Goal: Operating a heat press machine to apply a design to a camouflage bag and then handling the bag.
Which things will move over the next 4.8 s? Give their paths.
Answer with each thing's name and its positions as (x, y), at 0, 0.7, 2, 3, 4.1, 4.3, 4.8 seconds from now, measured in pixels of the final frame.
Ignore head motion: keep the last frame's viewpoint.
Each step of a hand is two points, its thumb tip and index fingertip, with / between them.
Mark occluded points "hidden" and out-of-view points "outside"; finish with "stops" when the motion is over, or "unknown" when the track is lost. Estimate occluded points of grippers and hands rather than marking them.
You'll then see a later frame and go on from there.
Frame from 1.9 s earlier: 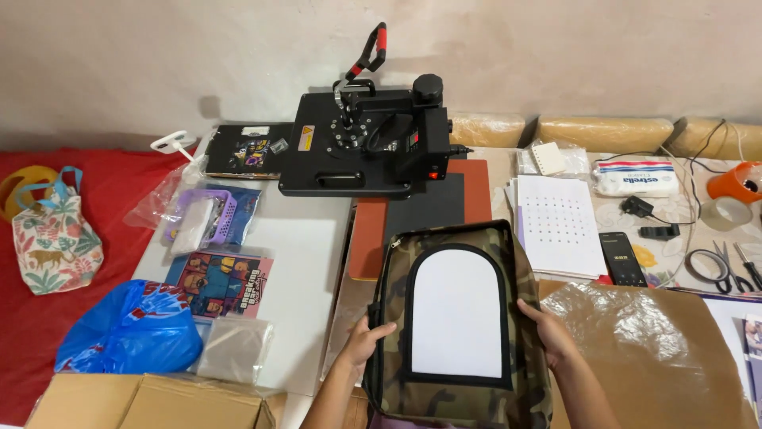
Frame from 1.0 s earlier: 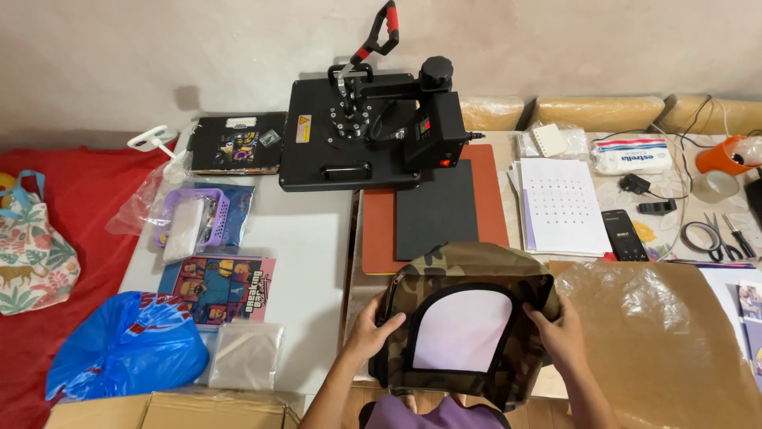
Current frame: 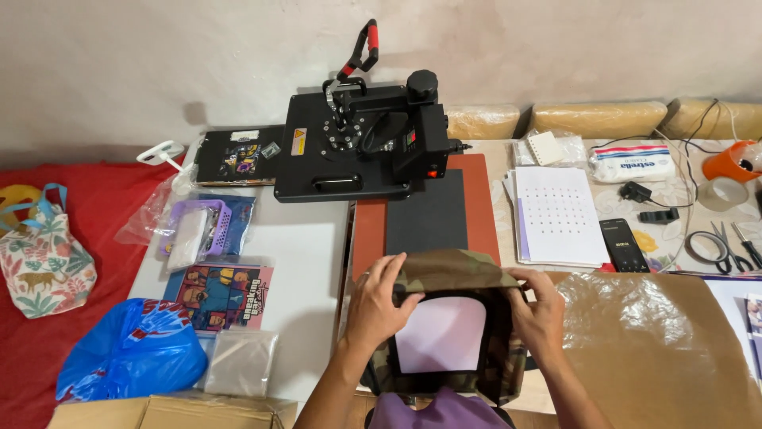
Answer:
camouflage backpack with white panel: (445, 327) (466, 340) (462, 344) (465, 347) (460, 352) (462, 350) (475, 348)
left hand: (420, 296)/(404, 256) (469, 317)/(463, 294) (472, 316)/(474, 280) (483, 296)/(478, 299) (477, 300)/(483, 306) (477, 295)/(497, 293) (496, 297)/(506, 311)
right hand: (510, 286)/(505, 274) (498, 333)/(514, 320) (506, 316)/(502, 327) (514, 311)/(514, 321) (512, 315)/(516, 326) (518, 315)/(525, 326) (528, 318)/(546, 320)

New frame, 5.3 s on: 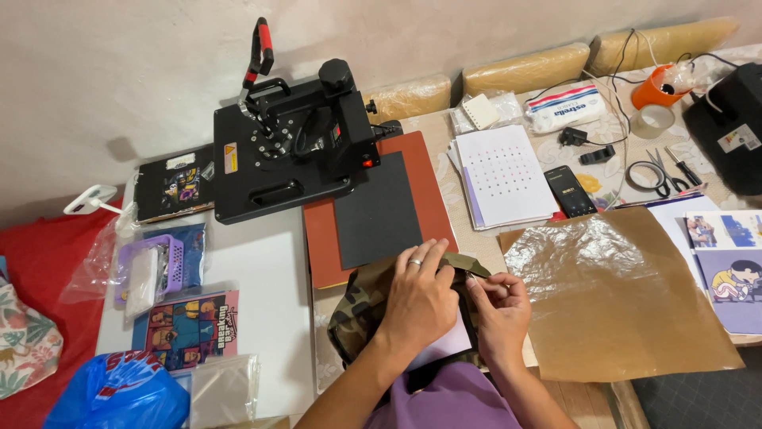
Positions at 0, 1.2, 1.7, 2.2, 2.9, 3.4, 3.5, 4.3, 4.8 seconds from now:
camouflage backpack with white panel: (419, 319) (419, 320) (444, 326) (490, 331) (529, 317) (539, 313) stops
left hand: (444, 283)/(446, 271) (454, 257)/(451, 261) (478, 282)/(480, 292) (543, 297)/(548, 307) (575, 251)/(568, 254) (573, 237)/(574, 244) (580, 242)/(582, 248) (466, 287)/(463, 283) (463, 278)/(460, 273)
right hand: (473, 283)/(491, 280) (459, 264)/(470, 265) (498, 288)/(509, 291) (581, 306)/(594, 320) (601, 325)/(612, 327) (619, 379)/(626, 385) (621, 362)/(627, 365) (580, 277)/(579, 271) (581, 279)/(592, 274)

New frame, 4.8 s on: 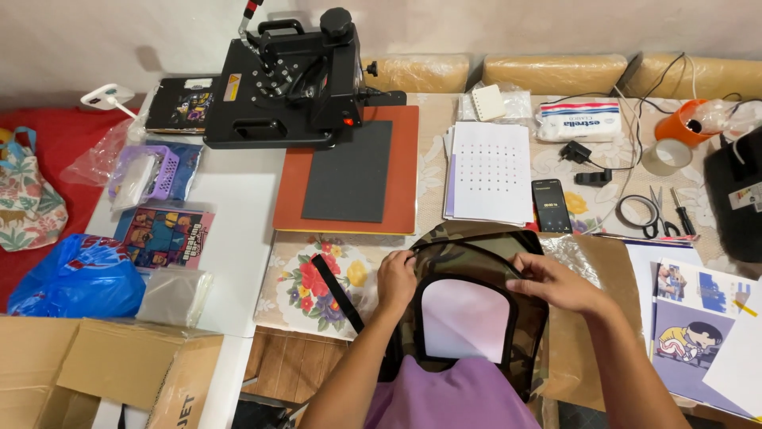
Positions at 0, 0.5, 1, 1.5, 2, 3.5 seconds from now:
camouflage backpack with white panel: (467, 312) (478, 308) (475, 301) (473, 298) (476, 298) (471, 294)
left hand: (412, 257)/(413, 253) (426, 254)/(434, 249) (422, 251)/(431, 244) (429, 249)/(428, 247) (427, 248)/(424, 251) (410, 246)/(436, 239)
right hand: (506, 283)/(519, 282) (456, 255)/(466, 245) (434, 251)/(443, 237) (439, 252)/(439, 244) (443, 249)/(442, 243) (435, 238)/(437, 243)

